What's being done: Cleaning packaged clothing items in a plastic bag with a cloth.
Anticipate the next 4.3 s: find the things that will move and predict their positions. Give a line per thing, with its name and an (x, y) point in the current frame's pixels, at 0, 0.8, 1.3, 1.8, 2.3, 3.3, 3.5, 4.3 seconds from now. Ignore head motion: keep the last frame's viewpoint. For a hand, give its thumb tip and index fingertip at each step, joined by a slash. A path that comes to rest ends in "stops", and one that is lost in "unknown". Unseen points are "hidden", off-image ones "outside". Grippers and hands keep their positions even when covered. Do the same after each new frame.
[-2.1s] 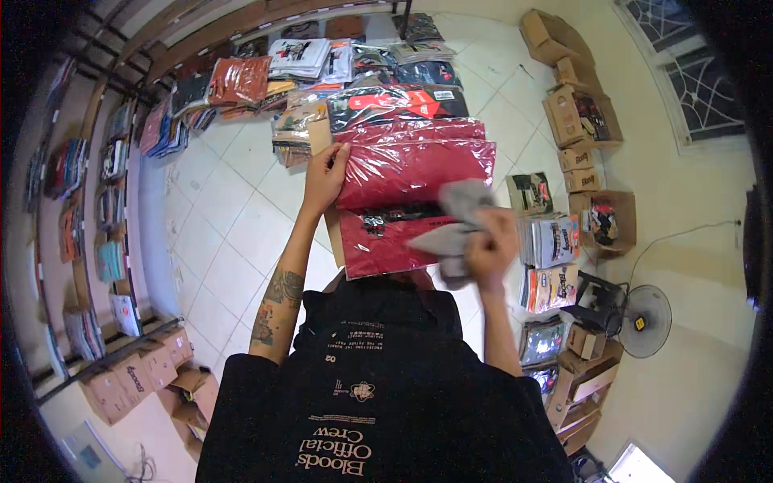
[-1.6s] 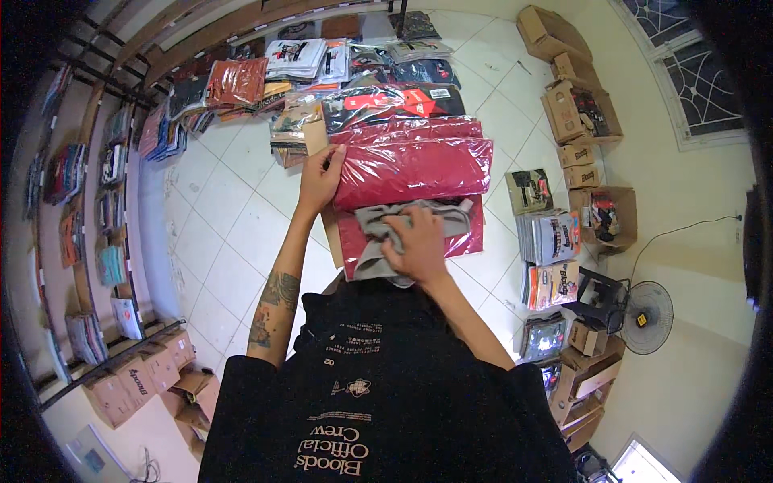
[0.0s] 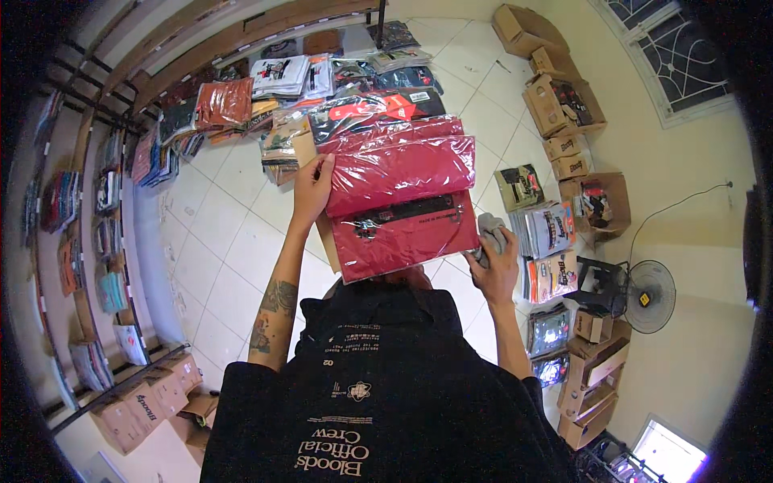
grey cloth: (489, 237) (490, 216) (459, 184) (458, 190) (505, 179) (441, 152) (375, 157) (437, 173)
left hand: (332, 156)/(335, 160) (331, 156)/(334, 157) (325, 160)/(329, 158) (351, 186)/(340, 171) (335, 152)/(337, 155) (336, 145)/(339, 152) (330, 157)/(335, 154) (335, 145)/(343, 150)
right hand: (468, 256)/(481, 237) (473, 231)/(474, 219) (459, 146)/(460, 144) (459, 146)/(461, 147) (535, 165)/(551, 151) (408, 152)/(411, 139) (338, 181)/(334, 163) (447, 142)/(449, 130)

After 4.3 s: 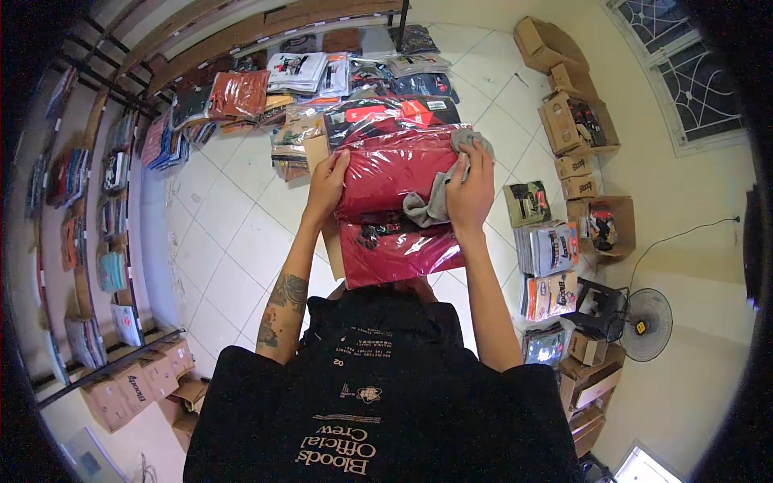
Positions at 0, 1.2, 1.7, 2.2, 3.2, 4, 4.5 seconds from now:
grey cloth: (447, 187) (410, 239) (420, 241) (444, 236) (475, 286) (502, 265) (501, 263)
left hand: (346, 150)/(354, 156) (344, 155)/(350, 158) (344, 156)/(350, 159) (342, 157)/(349, 162) (340, 158)/(347, 164) (269, 163)/(328, 147) (348, 200)/(332, 196)
right hand: (460, 157)/(462, 145) (386, 260)/(383, 231) (388, 256)/(389, 228) (414, 255)/(407, 232) (472, 267)/(477, 251) (528, 247)/(520, 237) (525, 245)/(517, 236)

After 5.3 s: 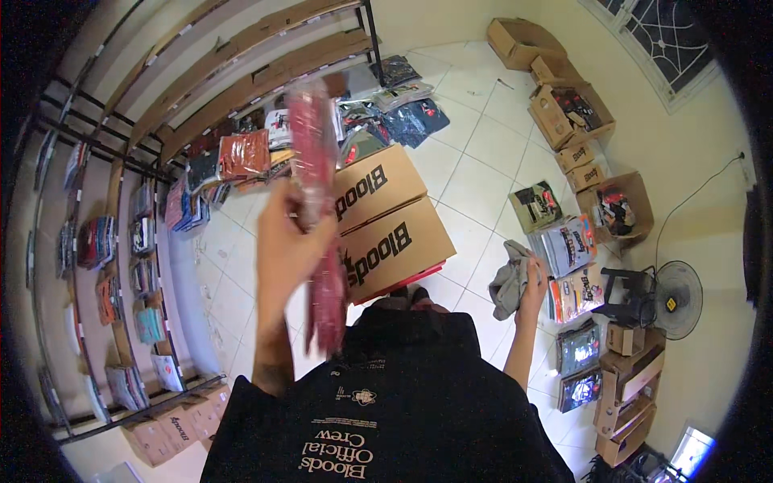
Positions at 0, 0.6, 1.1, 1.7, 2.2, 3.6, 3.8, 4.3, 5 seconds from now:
grey cloth: (510, 280) (436, 242) (371, 226) (383, 241) (443, 277) (374, 231) stops
stack of red shirts in plastic bags: (318, 217) (383, 242) (388, 243) (390, 244) (391, 240) (361, 376) (444, 388) (537, 385) (565, 313)
left hand: (329, 213)/(312, 197) (422, 278)/(426, 264) (292, 279)/(297, 278) (318, 251)/(322, 249) (351, 245)/(343, 246) (379, 420)/(363, 392) (454, 427)/(456, 404) (514, 403)/(514, 387) (532, 311)/(527, 278)
right hand: (533, 258)/(526, 252) (432, 259)/(443, 217) (351, 259)/(337, 245) (361, 272)/(348, 257) (440, 284)/(437, 269) (393, 420)/(393, 367) (470, 408)/(458, 388) (556, 387)/(553, 374) (600, 346)/(603, 325)

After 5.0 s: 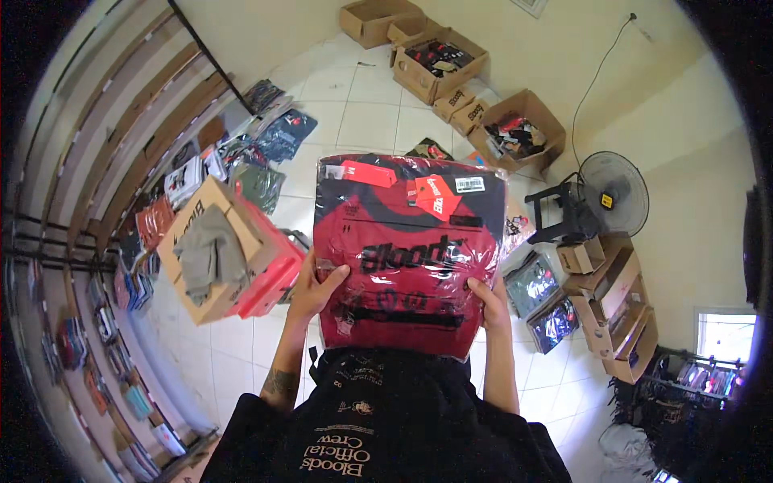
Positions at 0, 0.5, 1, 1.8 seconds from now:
stack of red shirts in plastic bags: (405, 257) (380, 206) (373, 206) (427, 159)
left hand: (346, 268)/(333, 237) (330, 194)/(323, 181) (342, 196)/(336, 194) (410, 153)/(410, 146)
right hand: (469, 279)/(471, 253) (434, 201)/(435, 194) (403, 208)/(408, 205) (439, 174)/(441, 176)

